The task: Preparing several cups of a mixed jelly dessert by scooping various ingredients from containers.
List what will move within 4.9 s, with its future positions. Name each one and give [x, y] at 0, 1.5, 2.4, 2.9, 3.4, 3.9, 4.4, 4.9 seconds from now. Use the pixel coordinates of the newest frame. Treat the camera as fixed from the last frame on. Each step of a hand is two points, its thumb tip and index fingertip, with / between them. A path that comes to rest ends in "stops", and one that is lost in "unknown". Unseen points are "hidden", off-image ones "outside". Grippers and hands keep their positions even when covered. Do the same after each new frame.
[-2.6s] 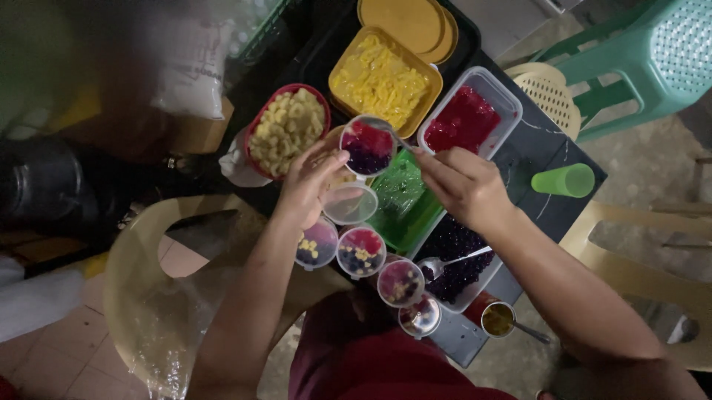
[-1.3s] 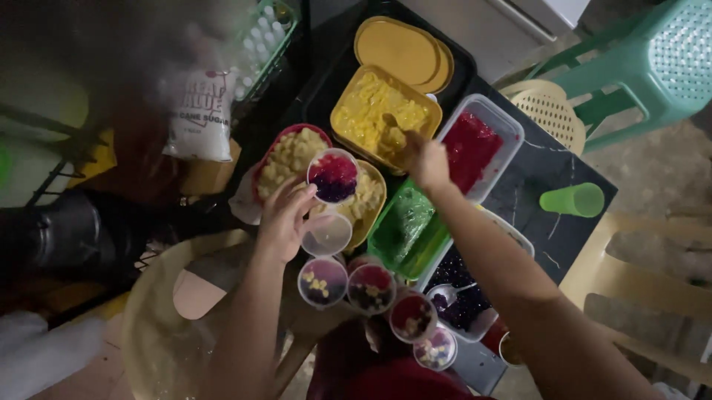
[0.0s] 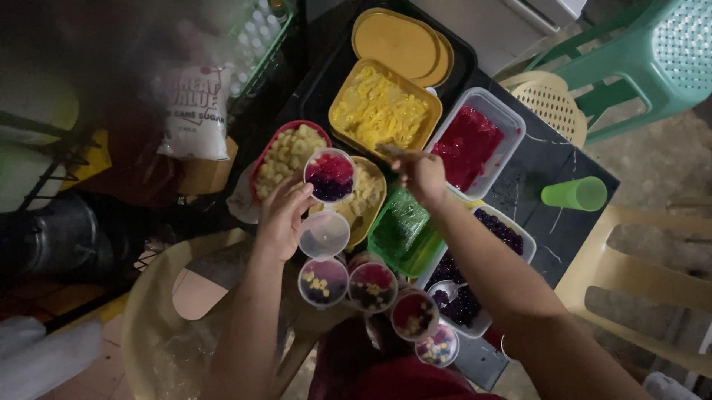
clear dessert cup with hinged lid: [329, 176] [359, 166] [353, 164] [357, 160] [362, 160] [363, 161] [367, 165] [361, 162]
metal serving spoon: [390, 151] [390, 144] [393, 138] [420, 148] [389, 153] [387, 160] [388, 161] [404, 170]
left hand: [307, 187]/[311, 174] [326, 172]/[337, 168] [322, 171]/[335, 170] [326, 170]/[338, 164] [336, 170]/[344, 167] [334, 170]/[344, 166] [339, 173]/[349, 169] [333, 169]/[349, 171]
right hand: [407, 156]/[392, 148] [450, 163]/[429, 146] [446, 157]/[437, 144] [456, 160]/[446, 159] [428, 169]/[420, 160] [429, 189]/[411, 169] [433, 182]/[415, 165] [467, 189]/[441, 174]

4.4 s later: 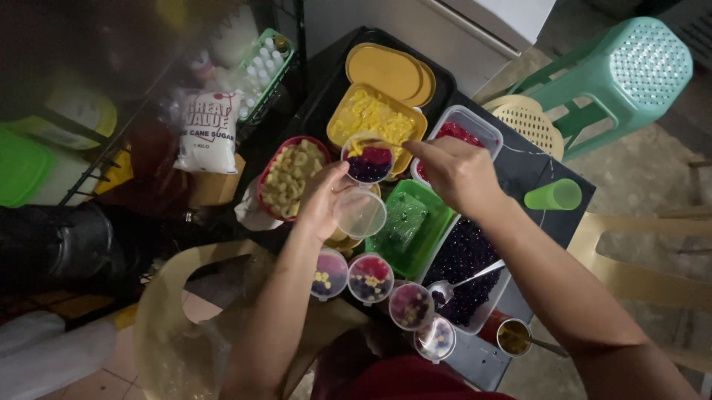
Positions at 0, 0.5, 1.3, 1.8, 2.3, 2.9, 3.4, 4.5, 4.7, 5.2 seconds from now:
clear dessert cup with hinged lid: [367, 159] [362, 157] [359, 157] [379, 172] [510, 269] [490, 297] [481, 297] [497, 304] [494, 300] [531, 316]
metal serving spoon: [385, 143] [400, 152] [415, 115] hidden hidden hidden hidden hidden hidden hidden
metal spoon: [541, 343] [541, 343] [541, 343] [541, 343] [541, 343] [532, 322] [547, 330] [675, 373] [558, 352] hidden
left hand: [342, 166]/[351, 165] [336, 163]/[351, 167] [332, 165]/[347, 167] [351, 185]/[367, 179] [487, 280]/[486, 264] [476, 315]/[450, 289] [456, 312]/[447, 289] [475, 316]/[478, 304] [473, 313]/[474, 301] [510, 328]/[513, 308]
right hand: [426, 161]/[409, 144] [456, 166]/[432, 152] [447, 136]/[436, 123] [473, 187]/[484, 162] [541, 333]/[542, 305] [540, 312]/[523, 311] [572, 320]/[551, 320] [704, 375]/[668, 361] [572, 337]/[553, 329] outside

